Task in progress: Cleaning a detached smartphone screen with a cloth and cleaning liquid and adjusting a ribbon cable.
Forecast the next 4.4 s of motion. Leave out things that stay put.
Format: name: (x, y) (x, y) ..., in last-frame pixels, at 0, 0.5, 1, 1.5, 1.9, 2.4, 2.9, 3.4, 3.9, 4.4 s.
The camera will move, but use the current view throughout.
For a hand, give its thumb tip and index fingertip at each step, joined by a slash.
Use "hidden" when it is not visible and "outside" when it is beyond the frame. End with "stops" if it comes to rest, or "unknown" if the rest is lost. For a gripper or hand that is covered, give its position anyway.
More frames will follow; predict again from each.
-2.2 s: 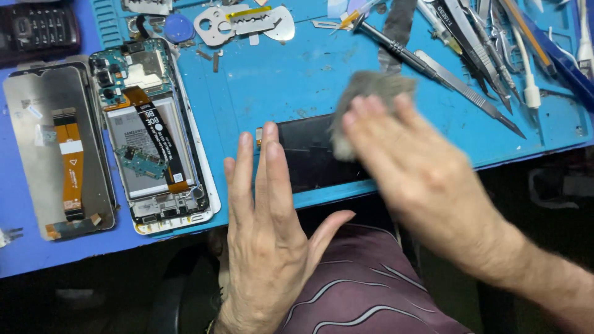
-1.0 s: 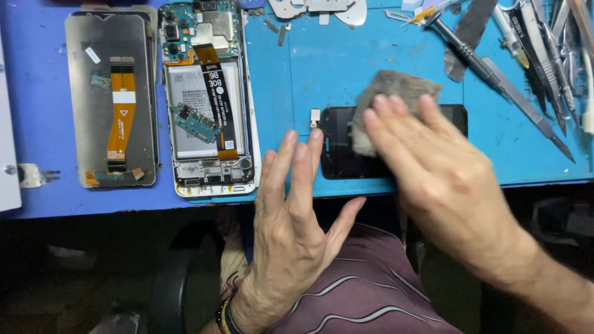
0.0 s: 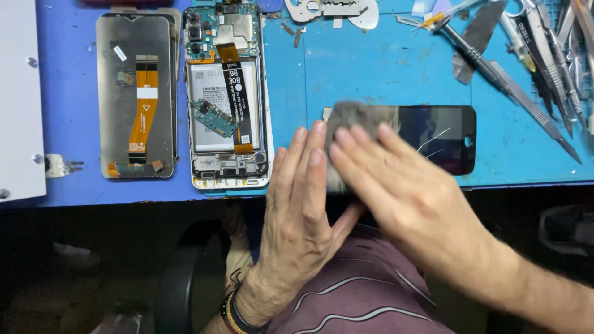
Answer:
grey cleaning cloth: (360, 135) (392, 108) (412, 140) (438, 102) (465, 106) (395, 104) (377, 156) (377, 133) (445, 154) (494, 157)
left hand: (363, 195)/(322, 159) (368, 194)/(323, 159) (365, 192)/(327, 165) (365, 184)/(333, 162) (371, 189)/(337, 169) (368, 192)/(335, 169) (368, 194)/(330, 169) (367, 193)/(327, 154) (365, 187)/(333, 164) (372, 185)/(342, 165)
right hand: (361, 194)/(336, 146) (386, 154)/(371, 108) (410, 197)/(391, 148) (438, 151)/(416, 102) (463, 156)/(446, 102) (392, 149)/(372, 105) (382, 219)/(357, 169) (370, 183)/(352, 142) (451, 215)/(425, 160) (493, 211)/(472, 161)

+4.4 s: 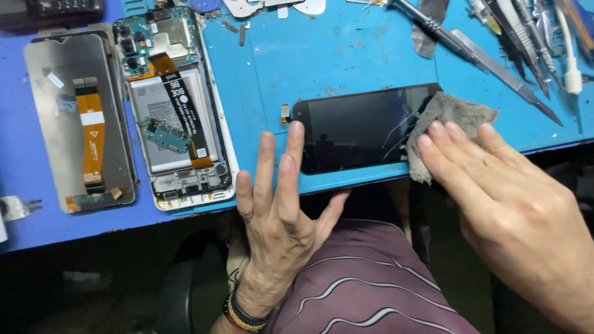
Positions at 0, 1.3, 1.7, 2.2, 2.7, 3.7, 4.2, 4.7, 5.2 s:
grey cleaning cloth: (447, 132) (456, 120) (463, 75) (456, 119) (360, 140) (327, 151) (319, 138) (319, 103) (405, 104)
left hand: (340, 175)/(296, 162) (344, 182)/(300, 157) (344, 182)/(306, 156) (348, 184)/(307, 158) (348, 179)/(305, 154) (333, 176)/(296, 174) stops
right hand: (455, 186)/(426, 139) (457, 182)/(436, 124) (449, 132)/(437, 73) (458, 176)/(440, 120) (363, 198)/(341, 150) (335, 209)/(304, 163) (330, 204)/(297, 151) (328, 154)/(298, 109) (421, 155)/(389, 104)

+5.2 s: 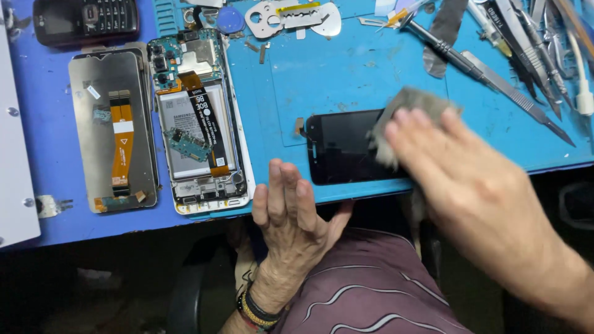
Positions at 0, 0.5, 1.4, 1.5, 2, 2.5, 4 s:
grey cleaning cloth: (410, 124) (347, 121) (338, 159) (407, 158) (473, 163) (495, 161) (444, 112)
left hand: (350, 189)/(308, 181) (351, 197)/(311, 181) (320, 178)/(317, 185) (345, 193)/(309, 188) (351, 186)/(315, 184) (353, 189)/(339, 167) (352, 191)/(324, 173)
right hand: (425, 171)/(395, 124) (341, 173)/(325, 123) (335, 221)/(317, 177) (406, 211)/(385, 159) (477, 213)/(452, 165) (497, 209)/(476, 162) (430, 164)/(425, 115)

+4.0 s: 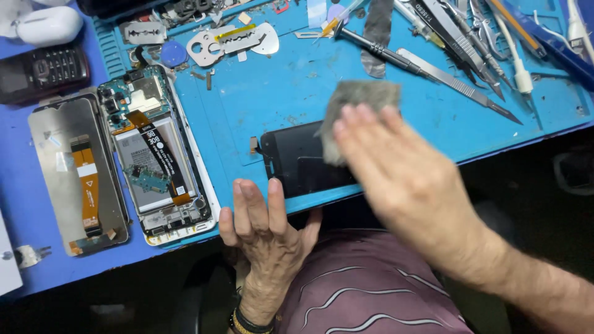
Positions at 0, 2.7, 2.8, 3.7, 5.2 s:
grey cleaning cloth: (358, 115) (495, 36) (480, 35) hidden (401, 161)
left hand: (315, 195)/(276, 183) (340, 170)/(307, 111) (345, 170)/(305, 104) (408, 234)/(357, 140) (366, 170)/(364, 155)
right hand: (357, 163)/(341, 121) (511, 123)/(518, 109) (477, 117)/(484, 81) unknown

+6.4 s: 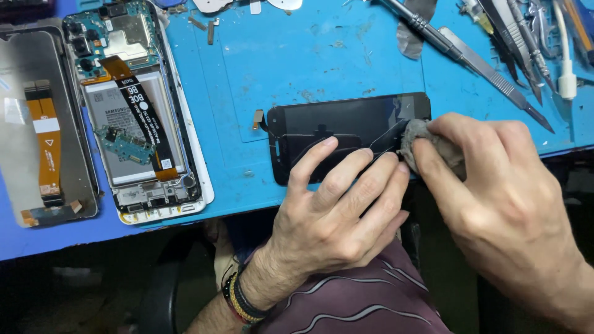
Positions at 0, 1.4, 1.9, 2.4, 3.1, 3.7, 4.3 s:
grey cleaning cloth: (431, 148) (437, 168) (408, 151) (367, 140) (338, 129) (319, 141) (307, 151)
left hand: (401, 204)/(405, 170) (405, 213)/(410, 172) (389, 253)/(355, 250) (348, 242)/(313, 265) (317, 221)/(297, 248) (324, 222)/(306, 248) (309, 226)/(288, 270)
right hand: (441, 180)/(418, 146) (450, 191)/(428, 156) (424, 184)/(400, 150) (388, 156)/(373, 124) (356, 150)/(343, 121) (332, 172)/(306, 149) (319, 182)/(299, 162)

